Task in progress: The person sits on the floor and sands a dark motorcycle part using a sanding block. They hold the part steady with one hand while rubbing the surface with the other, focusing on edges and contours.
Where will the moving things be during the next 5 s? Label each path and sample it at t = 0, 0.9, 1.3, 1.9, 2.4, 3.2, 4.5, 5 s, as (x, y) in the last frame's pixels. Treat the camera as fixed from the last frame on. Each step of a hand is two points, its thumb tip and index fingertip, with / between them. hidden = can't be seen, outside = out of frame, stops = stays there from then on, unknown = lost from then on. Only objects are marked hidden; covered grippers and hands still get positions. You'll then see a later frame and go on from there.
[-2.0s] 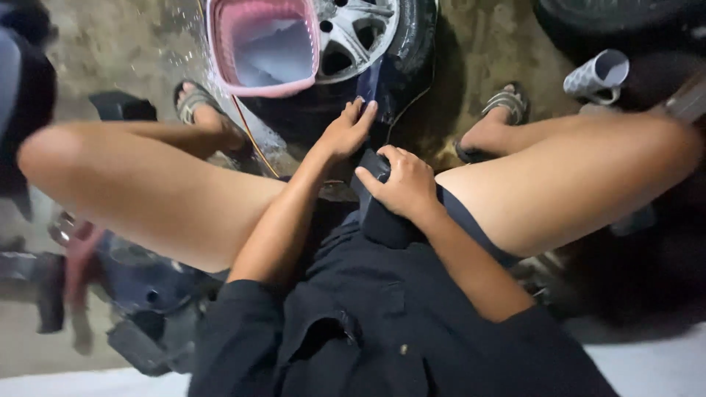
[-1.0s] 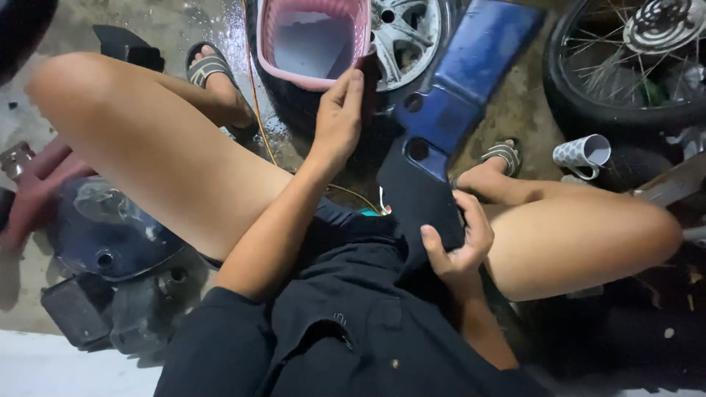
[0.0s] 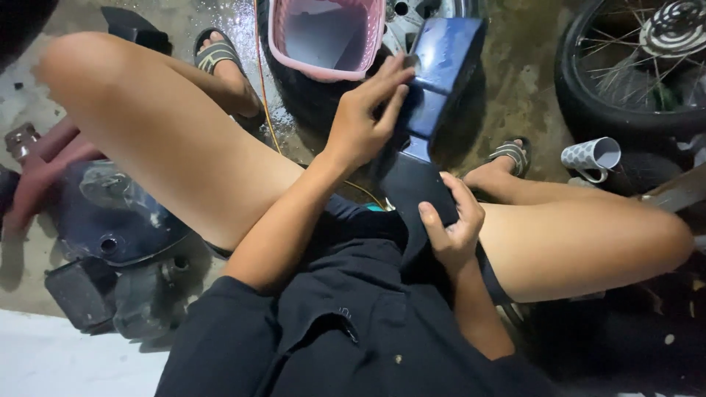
blue and black motorcycle panel: (421, 138) (406, 168) (406, 166) (411, 167) stops
folded piece of sandpaper: (404, 64) (393, 125) (389, 128) (392, 139) (394, 131) (397, 135) (379, 138) (386, 127)
left hand: (405, 92)/(415, 69) (413, 140)/(409, 125) (418, 141)/(410, 128) (417, 153)/(409, 140) (427, 150)/(414, 130) (428, 156)/(414, 136) (418, 145)/(403, 141) (421, 144)/(409, 127)
right hand: (427, 204)/(440, 177) (403, 179)/(416, 170) (405, 177)/(417, 170) (406, 181)/(413, 170) (410, 178)/(418, 169) (431, 162)/(417, 170) (442, 161)/(417, 165) (447, 159)/(423, 162)

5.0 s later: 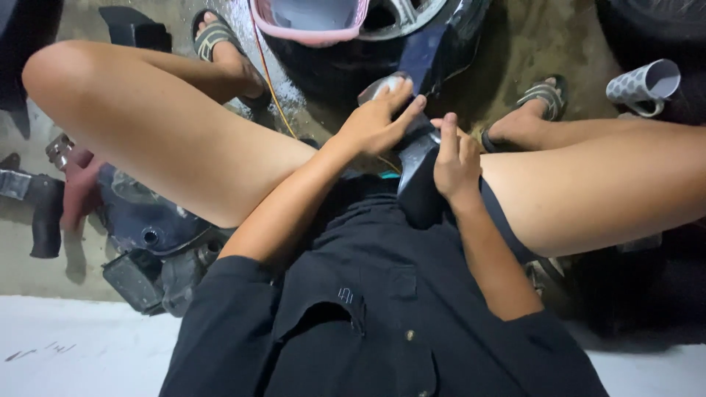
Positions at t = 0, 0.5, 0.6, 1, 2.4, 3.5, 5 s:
blue and black motorcycle panel: (419, 127) (420, 128) (422, 129) (423, 128) (414, 126) (414, 112) (420, 131)
folded piece of sandpaper: (384, 87) (392, 92) (397, 84) (395, 87) (384, 95) (372, 56) (385, 98)
left hand: (423, 101)/(412, 84) (420, 107)/(418, 97) (430, 106)/(424, 85) (430, 108)/(422, 91) (414, 105)/(409, 95) (360, 77)/(372, 59) (420, 116)/(404, 109)
right hand: (454, 114)/(431, 120) (446, 116)/(425, 124) (454, 117)/(432, 119) (453, 114)/(431, 122) (450, 117)/(430, 123) (470, 134)/(446, 127) (444, 127)/(430, 132)

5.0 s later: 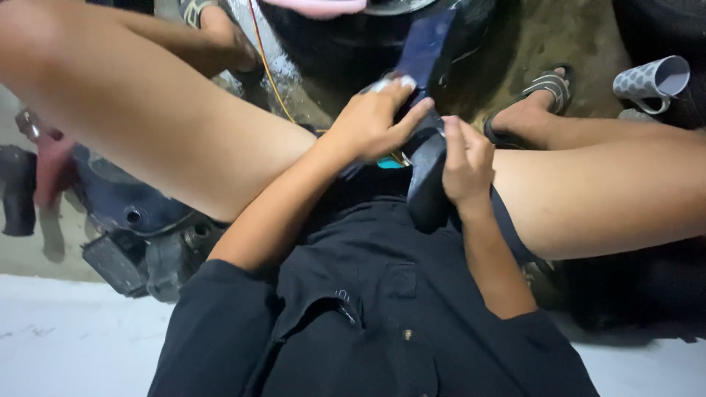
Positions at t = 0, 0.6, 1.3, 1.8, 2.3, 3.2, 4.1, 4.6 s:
blue and black motorcycle panel: (427, 121) (415, 125) (417, 126) (417, 80) (405, 123) (436, 94) (422, 106) (419, 116)
folded piece of sandpaper: (392, 84) (365, 95) (381, 88) (357, 102) (378, 83) (392, 46) (370, 87) (376, 76)
left hand: (430, 107)/(411, 97) (437, 78)/(384, 89) (441, 82)/(392, 109) (445, 81)/(398, 106) (436, 71)/(398, 98) (389, 56)/(399, 40) (435, 111)/(404, 94) (437, 89)/(402, 75)
right hand: (454, 119)/(437, 123) (429, 107)/(421, 132) (437, 103)/(422, 127) (416, 108)/(422, 143) (417, 102)/(420, 129) (510, 154)/(465, 121) (465, 122)/(441, 117) (440, 105)/(425, 135)

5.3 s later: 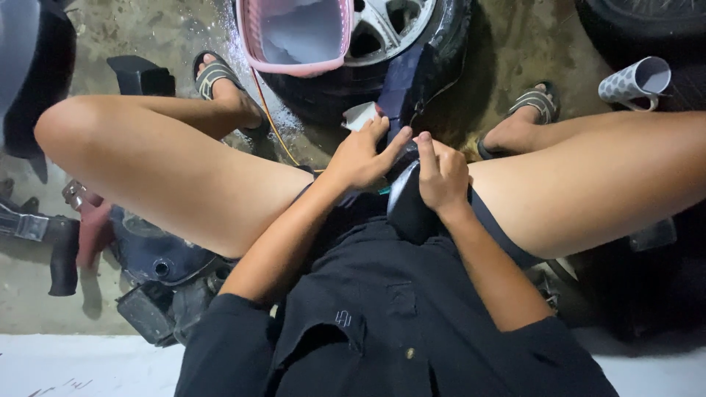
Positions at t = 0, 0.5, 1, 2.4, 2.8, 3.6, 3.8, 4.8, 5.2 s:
blue and black motorcycle panel: (404, 124) (406, 128) (405, 142) (402, 150) stops
folded piece of sandpaper: (362, 116) (370, 113) (390, 99) (376, 108) (380, 96) (381, 92) (378, 114) (378, 95) (381, 96)
left hand: (413, 132)/(390, 123) (411, 133)/(395, 115) (411, 123)/(404, 96) (414, 130)/(397, 99) (417, 105)/(403, 85) (414, 99)/(400, 83) (419, 134)/(403, 106) (415, 109)/(400, 87) (416, 106)/(404, 87)
right hand: (425, 131)/(413, 141) (422, 135)/(414, 164) (428, 131)/(415, 154) (414, 139)/(410, 148) (418, 138)/(411, 153) (417, 137)/(417, 165) (417, 133)/(411, 162) (418, 133)/(415, 167) (422, 135)/(418, 166)

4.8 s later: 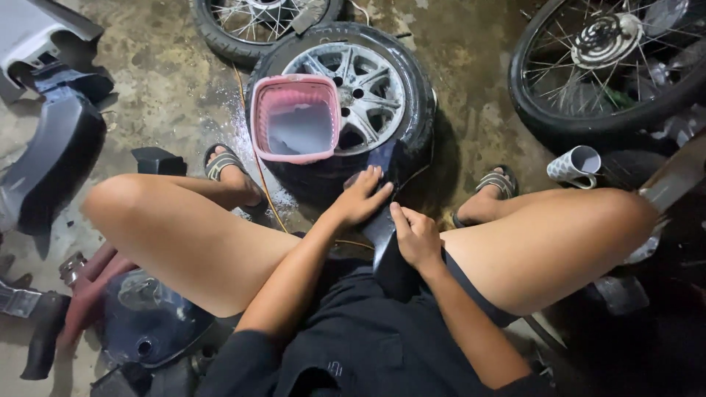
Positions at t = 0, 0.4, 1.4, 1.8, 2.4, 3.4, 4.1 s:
left hand: (393, 188)/(380, 172) (393, 186)/(383, 172) (389, 187)/(378, 172) (387, 188)/(379, 175) (380, 189)/(375, 176) (381, 187)/(384, 172) (375, 178)/(374, 168)
right hand: (395, 206)/(396, 234) (399, 207)/(398, 234) (393, 208)/(392, 227) (403, 204)/(395, 218) stops

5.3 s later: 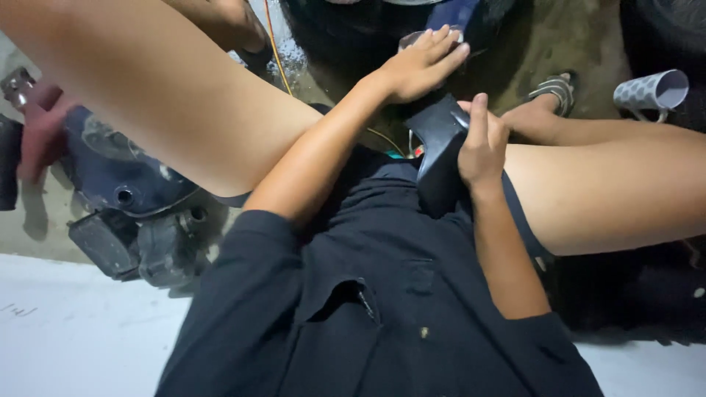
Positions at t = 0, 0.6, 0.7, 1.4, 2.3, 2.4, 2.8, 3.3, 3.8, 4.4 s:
blue and black motorcycle panel: (436, 105) (442, 119) (442, 113) (441, 112) (441, 114) (441, 117) (445, 115) (443, 114) (439, 114) (468, 90)
folded piece of sandpaper: (425, 39) (412, 67) (415, 59) (420, 55) (434, 45) (430, 59) (432, 57) (431, 62) (419, 69) outside
left hand: (463, 56)/(459, 33) (455, 102)/(440, 60) (461, 94)/(449, 53) (463, 87)/(449, 46) (464, 81)/(466, 49) (458, 99)/(458, 68) (456, 89)/(458, 61) (456, 90)/(454, 68) (445, 96)/(447, 71) (389, 6)/outside
right hand: (485, 97)/(454, 106) (481, 99)/(455, 104) (482, 97)/(456, 103) (478, 98)/(454, 105) (487, 99)/(455, 108) (488, 101)/(453, 105) (484, 104)/(449, 108) (487, 101)/(451, 105) (485, 102)/(449, 106) (489, 153)/(493, 125)

